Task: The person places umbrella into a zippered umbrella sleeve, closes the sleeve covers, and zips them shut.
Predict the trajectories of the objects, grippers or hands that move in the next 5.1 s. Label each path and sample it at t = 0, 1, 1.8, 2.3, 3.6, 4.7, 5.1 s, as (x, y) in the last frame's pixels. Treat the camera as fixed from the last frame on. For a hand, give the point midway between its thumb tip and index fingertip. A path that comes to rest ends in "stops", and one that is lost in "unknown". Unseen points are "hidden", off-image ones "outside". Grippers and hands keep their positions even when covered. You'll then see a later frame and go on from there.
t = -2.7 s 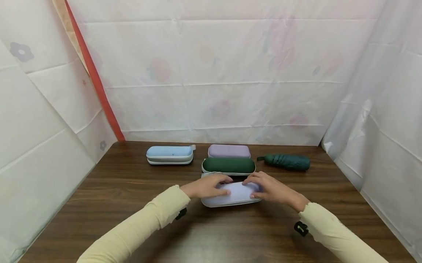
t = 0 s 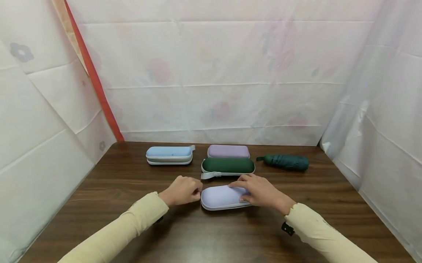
lavender oval zip case: (229, 197) (229, 194) (231, 195) (232, 200) (229, 206) (222, 206) (225, 204)
left hand: (191, 194) (189, 196) (198, 197) (202, 201) (204, 206) (193, 203) (187, 202)

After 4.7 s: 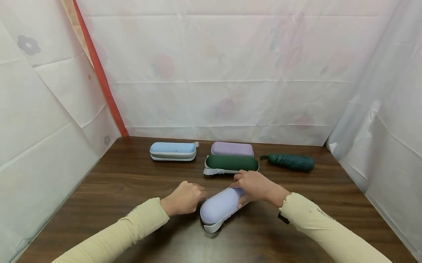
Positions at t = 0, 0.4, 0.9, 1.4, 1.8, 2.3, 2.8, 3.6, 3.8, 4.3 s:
lavender oval zip case: (224, 204) (228, 202) (230, 200) (231, 197) (231, 197) (231, 197) (231, 198) (232, 185) (232, 182) (233, 182)
left hand: (196, 200) (190, 199) (186, 199) (185, 202) (189, 205) (200, 209) (201, 197) (203, 185) (205, 182) (204, 181)
right hand: (229, 199) (230, 199) (232, 199) (232, 197) (232, 197) (232, 198) (240, 198) (243, 186) (243, 183) (245, 183)

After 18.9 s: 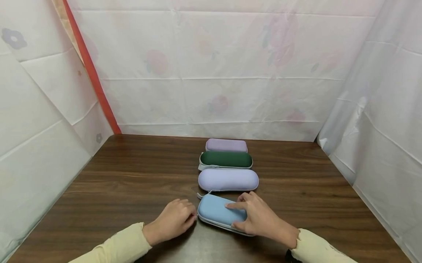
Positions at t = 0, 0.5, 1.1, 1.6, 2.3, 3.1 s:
light blue zip case: (228, 215) (229, 219) (230, 219) (231, 223) (228, 228) (226, 217)
left hand: (189, 219) (199, 223) (199, 222) (200, 220) (205, 224) (188, 220)

